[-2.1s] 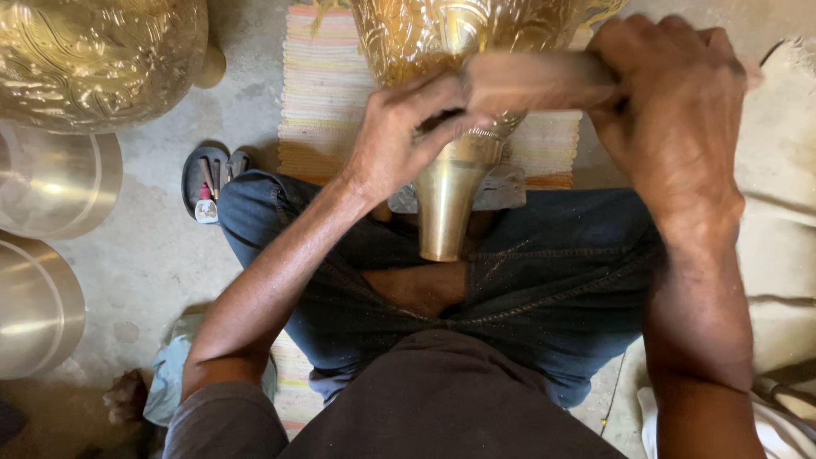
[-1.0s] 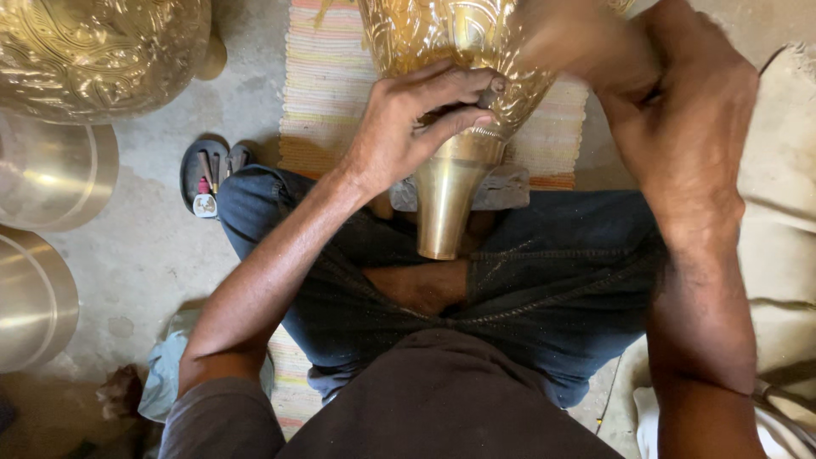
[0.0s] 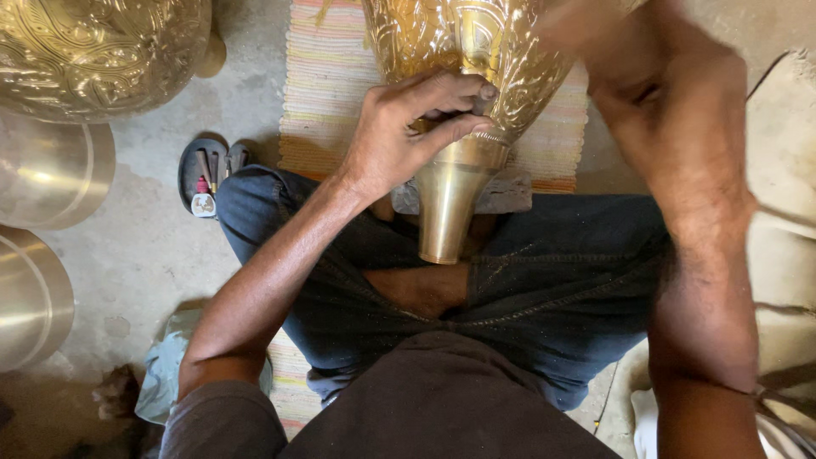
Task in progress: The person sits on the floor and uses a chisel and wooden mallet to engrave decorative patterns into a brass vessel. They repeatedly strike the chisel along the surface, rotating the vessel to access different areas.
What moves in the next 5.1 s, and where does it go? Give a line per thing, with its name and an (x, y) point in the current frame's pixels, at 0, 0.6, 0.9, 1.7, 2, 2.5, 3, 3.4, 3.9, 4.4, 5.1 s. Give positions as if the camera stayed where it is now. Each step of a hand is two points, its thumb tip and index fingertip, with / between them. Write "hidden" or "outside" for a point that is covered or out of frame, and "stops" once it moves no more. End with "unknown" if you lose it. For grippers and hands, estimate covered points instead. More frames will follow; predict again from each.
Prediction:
wooden mallet stick: (612, 45) (588, 67) (595, 50) (583, 77) (583, 67) (584, 58) (582, 42) (578, 68) (574, 64) (565, 64) (560, 63)
small metal chisel: (482, 102) (478, 107) (477, 106) (473, 112) (474, 110) (473, 106) (472, 103) (467, 109) (464, 110) stops
left hand: (477, 130)/(477, 97) (476, 129)/(478, 97) (475, 130)/(471, 99) (475, 130)/(471, 100) (474, 131)/(473, 101) (471, 131)/(469, 100) (469, 128)/(467, 94) (466, 127)/(466, 90) (462, 126)/(462, 93) (460, 124)/(457, 97) (456, 124)/(454, 91)
right hand: (607, 81)/(623, 61) (620, 83)/(627, 57) (607, 86)/(616, 66) (607, 87)/(615, 63) (620, 85)/(623, 61) (624, 82)/(630, 63) (626, 79)/(632, 57) (629, 87)/(629, 62) (629, 82)/(627, 59) (608, 72)/(613, 46) (593, 66)/(600, 37)

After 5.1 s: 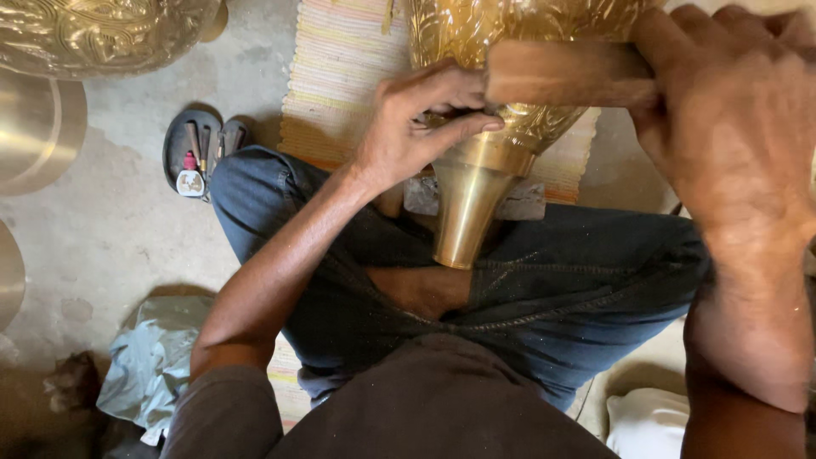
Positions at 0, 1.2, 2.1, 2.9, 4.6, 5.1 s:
wooden mallet stick: (609, 75) (597, 68) (583, 54) (590, 62) (651, 98) (651, 98)
small metal chisel: (490, 110) (479, 109) (473, 106) (466, 106) hidden hidden
left hand: (485, 124)/(489, 90) (477, 126)/(479, 91) (468, 127)/(468, 93) (459, 114)/(455, 93) outside unknown
right hand: (641, 83)/(659, 55) (641, 75)/(647, 33) (641, 81)/(638, 39) (630, 71)/(648, 30) outside (532, 5)/outside

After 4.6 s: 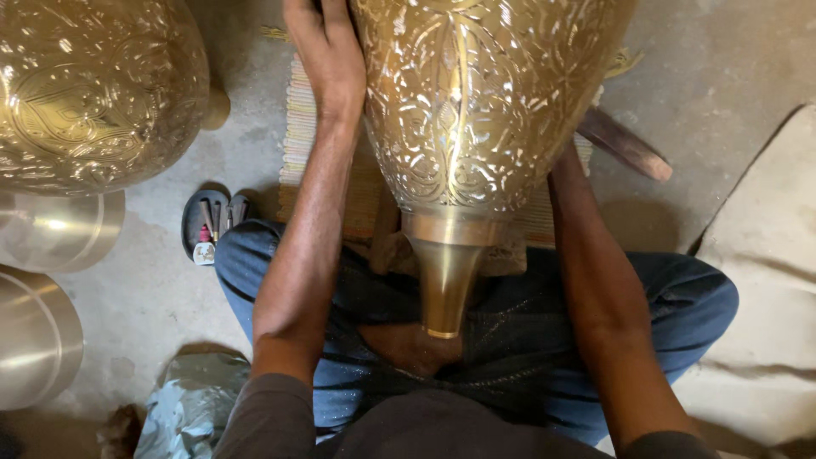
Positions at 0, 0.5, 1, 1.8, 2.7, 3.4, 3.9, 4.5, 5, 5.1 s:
wooden mallet stick: (612, 136) (612, 136) (612, 136) (612, 136) (664, 110) (676, 206) (710, 241) (638, 228) (602, 250) (627, 246)
small metal chisel: hidden hidden hidden (326, 38) (501, 176) (517, 176) (519, 177) (497, 178) stops
right hand: (502, 59)/(520, 18) (495, 65)/(511, 29) (589, 28)/outside outside (629, 117)/(695, 83) (655, 193)/(684, 165) (642, 197)/(674, 176) (623, 209)/(655, 192) (612, 200)/(628, 190) (611, 207)/(637, 188)

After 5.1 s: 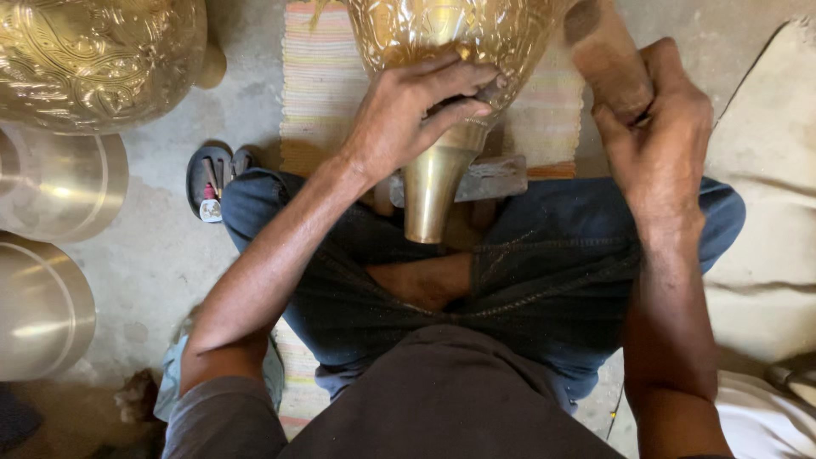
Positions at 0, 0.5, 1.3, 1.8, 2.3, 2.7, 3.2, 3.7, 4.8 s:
wooden mallet stick: (617, 70) (588, 88) (591, 97) (591, 97) (591, 97) (591, 97) (591, 97) (591, 97) (684, 4)
small metal chisel: (488, 93) (374, 201) hidden hidden hidden hidden hidden (341, 168) (471, 71)
engraved brass vessel: (449, 43) (449, 43) (460, 9) (458, 32) (450, 33) stops
grey padded support block: (465, 182) (465, 182) (440, 182) (430, 173) (425, 174) (425, 171) (425, 179) (436, 182) (436, 182)
left hand: (481, 118)/(489, 79) (387, 199)/(380, 189) (455, 214)/(439, 190) (453, 225)/(440, 202) (447, 219)/(433, 206) (446, 220)/(432, 207) (443, 223)/(426, 197) (351, 175)/(344, 150) (469, 96)/(471, 53)
right hand: (603, 103)/(627, 78) (584, 117)/(605, 79) (476, 201)/(476, 143) (455, 195)/(463, 144) (455, 196)/(462, 140) (455, 197)/(464, 143) (455, 209)/(463, 152) (540, 109)/(568, 65) (579, 33)/(596, 20)

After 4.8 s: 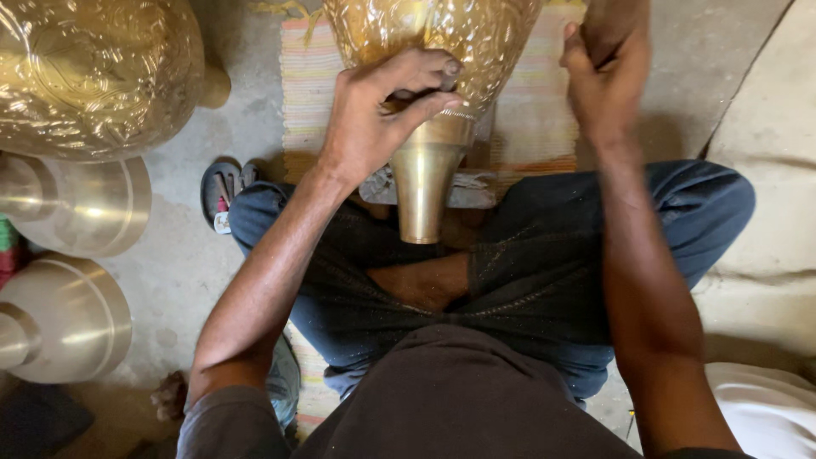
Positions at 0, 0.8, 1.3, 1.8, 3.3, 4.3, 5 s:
wooden mallet stick: (609, 26) (537, 51) (536, 74) (472, 69) (510, 38) (374, 51) (449, 70)
right hand: (564, 29)/(581, 14) (589, 70)/(610, 40) (597, 83)/(615, 49) (581, 64)/(604, 37) (590, 62)/(616, 17) (585, 54)/(589, 7) (590, 77)/(598, 47)

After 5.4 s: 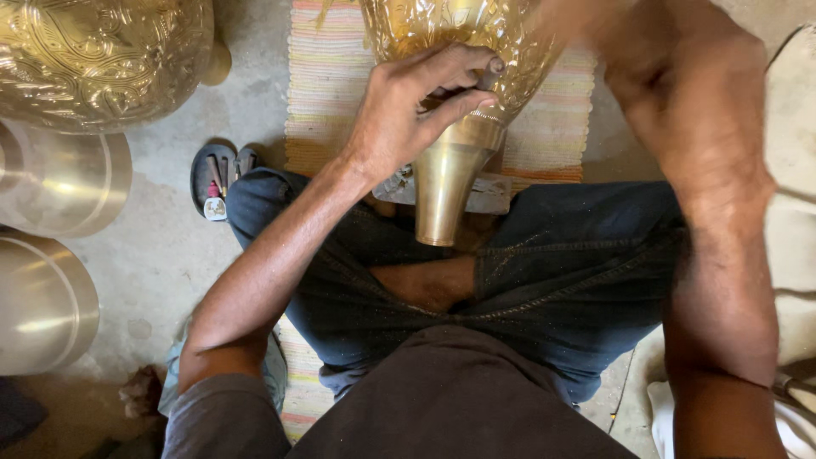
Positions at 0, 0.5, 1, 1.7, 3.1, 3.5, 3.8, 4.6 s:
wooden mallet stick: (618, 26) (600, 59) (596, 57) (587, 48) (581, 46) (605, 13) (578, 58) (580, 43)
small metal chisel: (488, 79) (485, 79) (480, 79) (479, 79) (472, 79) (472, 73) (469, 83) (464, 80)
left hand: (484, 107)/(488, 64) (483, 105)/(488, 65) (476, 107)/(479, 71) (476, 105)/(481, 65) (472, 104)/(473, 63) (470, 100)/(474, 61) (470, 101)/(467, 66) (463, 102)/(464, 64)
right hand: (634, 79)/(645, 50) (640, 77)/(650, 48) (620, 79)/(640, 47) (650, 74)/(642, 46) (620, 61)/(629, 33) (623, 67)/(627, 43) (598, 70)/(617, 43) (614, 63)/(620, 29)

